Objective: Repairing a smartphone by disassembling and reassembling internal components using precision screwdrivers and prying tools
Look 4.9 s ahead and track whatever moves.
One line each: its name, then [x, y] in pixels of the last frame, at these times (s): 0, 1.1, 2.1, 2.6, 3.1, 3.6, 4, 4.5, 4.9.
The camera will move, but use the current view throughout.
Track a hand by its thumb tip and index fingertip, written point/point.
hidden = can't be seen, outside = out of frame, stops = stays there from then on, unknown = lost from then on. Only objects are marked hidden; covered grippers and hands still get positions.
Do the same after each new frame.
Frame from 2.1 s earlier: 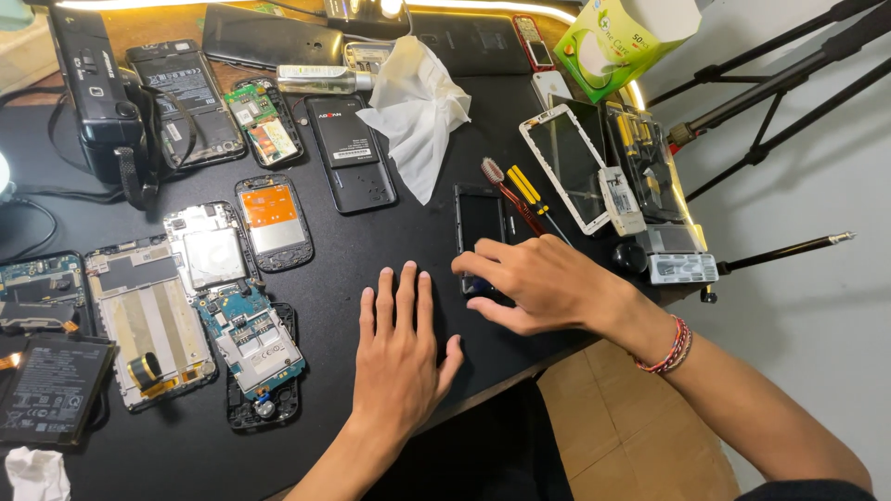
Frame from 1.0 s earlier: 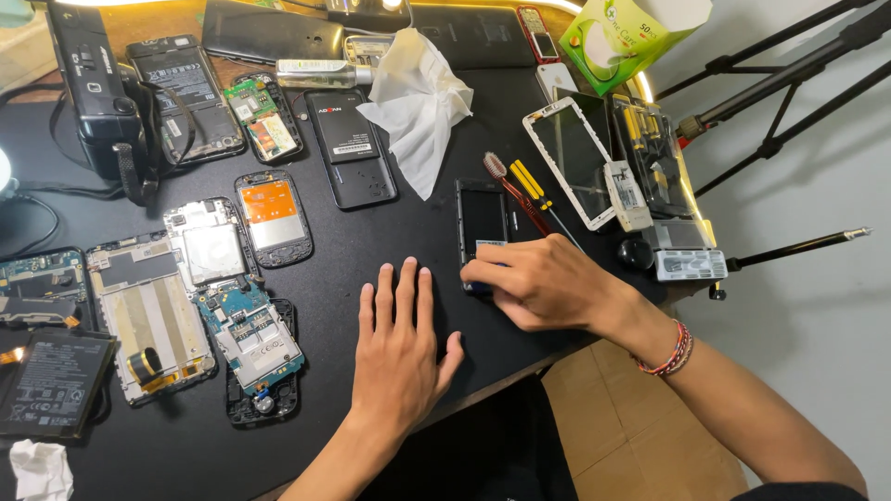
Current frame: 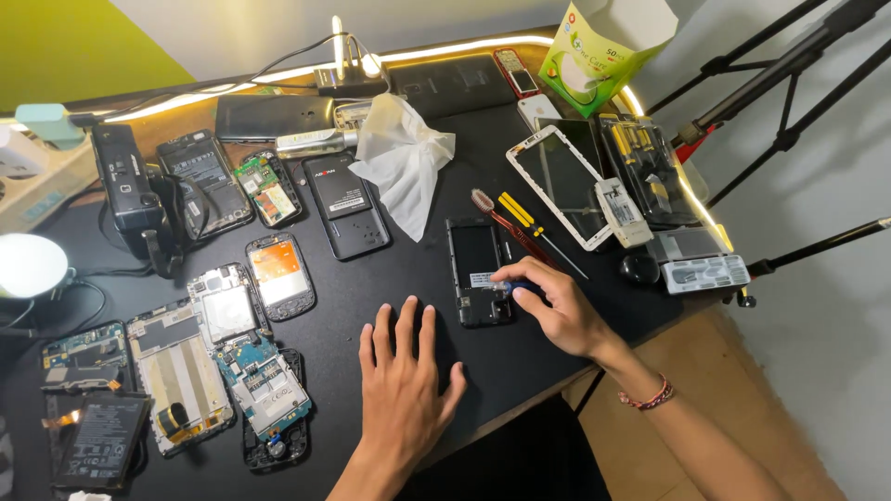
blue precision screwdriver: [518, 285] [429, 349] [394, 346] [404, 339] [393, 262] [393, 238] [391, 232] [398, 273] [419, 339]
left hand: [457, 365]/[428, 310] [385, 406]/[375, 366] [355, 359]/[354, 364] [351, 347]/[357, 355] [335, 283]/[345, 276] [332, 296]/[338, 275] [334, 298]/[339, 283] [313, 320]/[330, 315] [345, 389]/[350, 357]
right hand: [516, 292]/[496, 281] [418, 364]/[408, 344] [382, 348]/[374, 343] [367, 345]/[367, 346] [356, 268]/[357, 270] [363, 232]/[359, 224] [371, 230]/[362, 220] [382, 279]/[394, 267] [406, 346]/[400, 337]

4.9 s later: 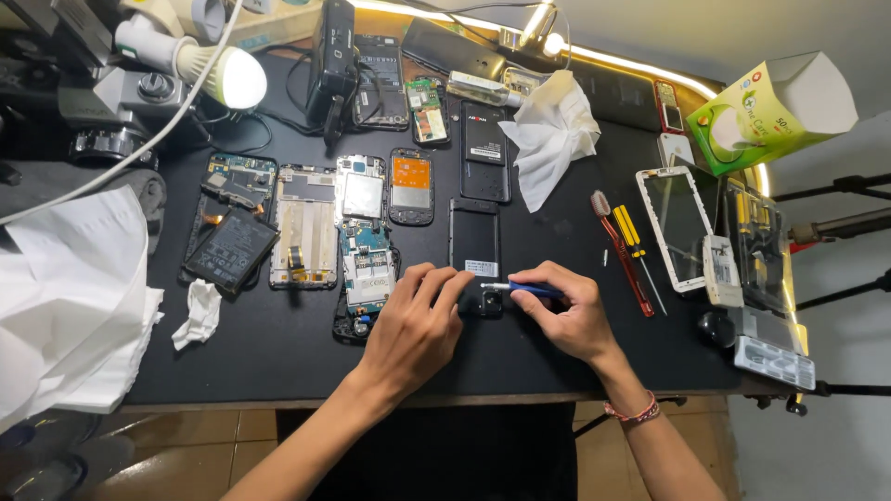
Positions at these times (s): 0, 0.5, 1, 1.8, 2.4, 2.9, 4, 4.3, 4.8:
blue precision screwdriver: [528, 289] [510, 310] [519, 292] [516, 301] [498, 308] hidden [531, 274] [513, 292] [521, 276]
left hand: [448, 302]/[471, 275] [388, 290]/[423, 250] [388, 298]/[426, 251] [402, 287]/[439, 255] [403, 285]/[436, 254] [401, 284]/[432, 255] [406, 283]/[435, 256] [412, 277]/[437, 254] [446, 316]/[455, 274]
right hand: [513, 291]/[511, 282] [496, 316]/[492, 303] [507, 296]/[502, 280] [504, 304]/[502, 296] [483, 310]/[480, 305] [468, 301]/[476, 308] [521, 280]/[517, 268] [504, 298]/[500, 288] [528, 269]/[527, 289]

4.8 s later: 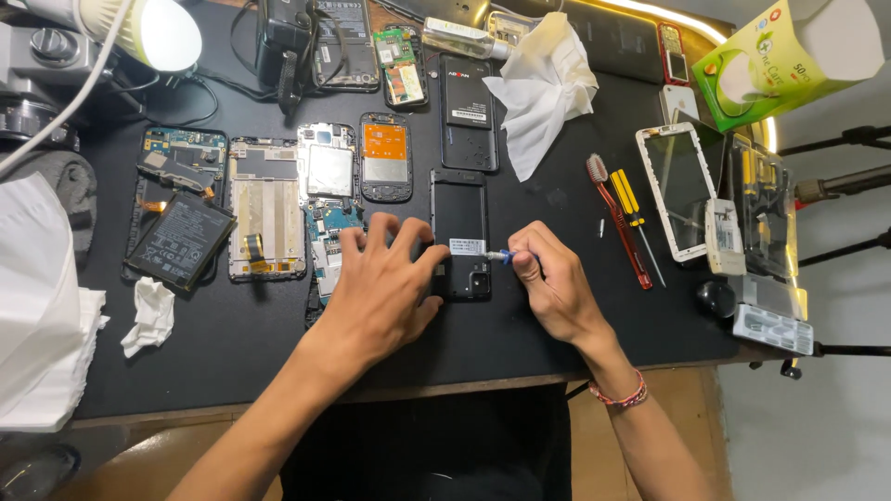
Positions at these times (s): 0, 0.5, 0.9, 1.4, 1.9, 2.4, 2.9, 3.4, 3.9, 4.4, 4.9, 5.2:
black smartphone with back cover removed: [461, 234] [476, 250] [486, 233] [480, 234] [473, 240] [471, 247] [450, 241] [448, 240] [445, 241] stops
blue precision screwdriver: [510, 256] [537, 216] [572, 206] [560, 198] [538, 197] [524, 203] [493, 224] [503, 275] [492, 271] [467, 257] [446, 264] [442, 264]
left hand: [430, 301]/[437, 256] [439, 319]/[456, 261] [430, 303]/[457, 245] [429, 297]/[446, 233] [428, 291]/[440, 233] [438, 289]/[439, 237] [421, 319]/[419, 267] [427, 313]/[422, 266] [423, 305]/[416, 237] [423, 305]/[412, 243] stops
right hand: [518, 249]/[517, 269] [486, 239]/[515, 234] [492, 220]/[542, 224] [491, 216]/[532, 219] [478, 221]/[511, 223] [464, 224]/[495, 226] [457, 236]/[490, 253] [502, 277]/[517, 294] [493, 279]/[481, 263] [466, 270]/[462, 256] [461, 261]/[456, 263] [451, 268]/[446, 260]

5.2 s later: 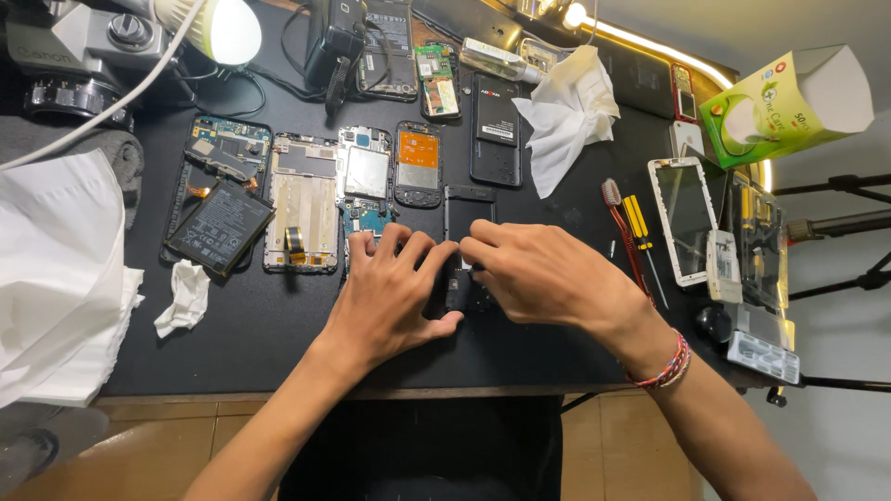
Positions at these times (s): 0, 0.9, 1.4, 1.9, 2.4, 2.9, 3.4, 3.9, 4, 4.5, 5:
left hand: [452, 310]/[449, 249] [452, 309]/[437, 254] [452, 313]/[453, 222] [453, 311]/[454, 220] [451, 312]/[455, 222] [451, 313]/[456, 222] [447, 315]/[453, 221] [448, 312]/[454, 220] [448, 312]/[453, 221] [456, 313]/[441, 298] [447, 313]/[438, 312]
right hand: [484, 273]/[481, 265] [465, 262]/[458, 249] [481, 255]/[470, 235] [474, 271]/[477, 254] [467, 272]/[473, 247] [466, 264]/[472, 238] [465, 260]/[473, 238] [478, 258]/[472, 232] [473, 263]/[460, 242] [476, 261]/[467, 241] [475, 264]/[475, 256]

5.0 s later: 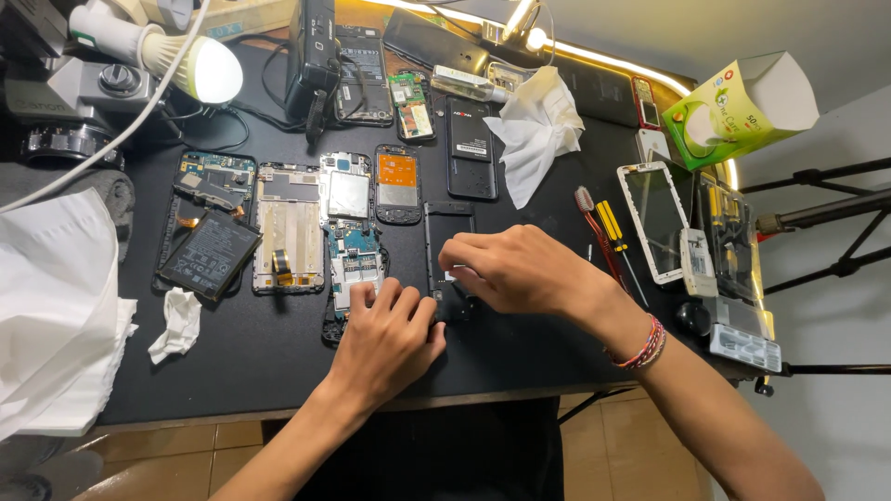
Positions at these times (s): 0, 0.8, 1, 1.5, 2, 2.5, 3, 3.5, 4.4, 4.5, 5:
blue precision screwdriver: hidden hidden [466, 281] [466, 270] [500, 264] [518, 279] hidden hidden hidden hidden hidden
right hand: [454, 272]/[454, 264] [452, 267]/[454, 252] [462, 286]/[436, 256] [457, 271]/[455, 260] [492, 273]/[482, 267] [503, 273]/[520, 275] [465, 280]/[468, 279] [461, 277]/[472, 283] [466, 275]/[471, 278] [468, 275]/[471, 277] [474, 277]/[473, 274]

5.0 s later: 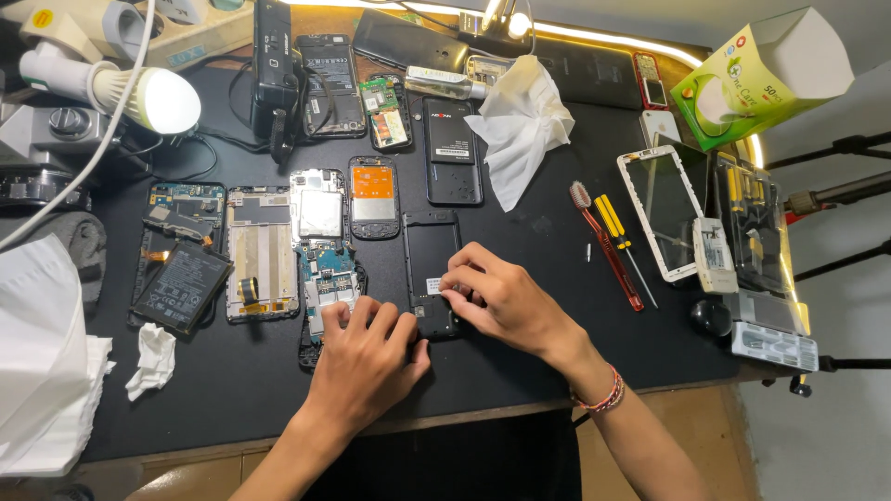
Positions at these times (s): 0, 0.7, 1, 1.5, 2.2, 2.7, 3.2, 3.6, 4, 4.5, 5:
blue precision screwdriver: hidden hidden hidden [504, 290] [504, 289] [500, 310] [477, 322] [459, 324] [453, 326] [450, 327] [442, 322]
left hand: [419, 339]/[401, 339] [421, 339]/[402, 331] [426, 323]/[424, 288] [426, 282]/[417, 262] [430, 306]/[421, 274] [417, 330]/[413, 291] [402, 354]/[407, 289] stops
right hand: [449, 294]/[447, 291] [443, 309]/[448, 306] [441, 293]/[456, 300] [479, 172]/[469, 171] [485, 297]/[497, 277] [494, 313]/[493, 304] [478, 321]/[475, 314] [464, 326]/[467, 318] [457, 329]/[464, 321] [456, 332]/[470, 327] [453, 319]/[474, 325]

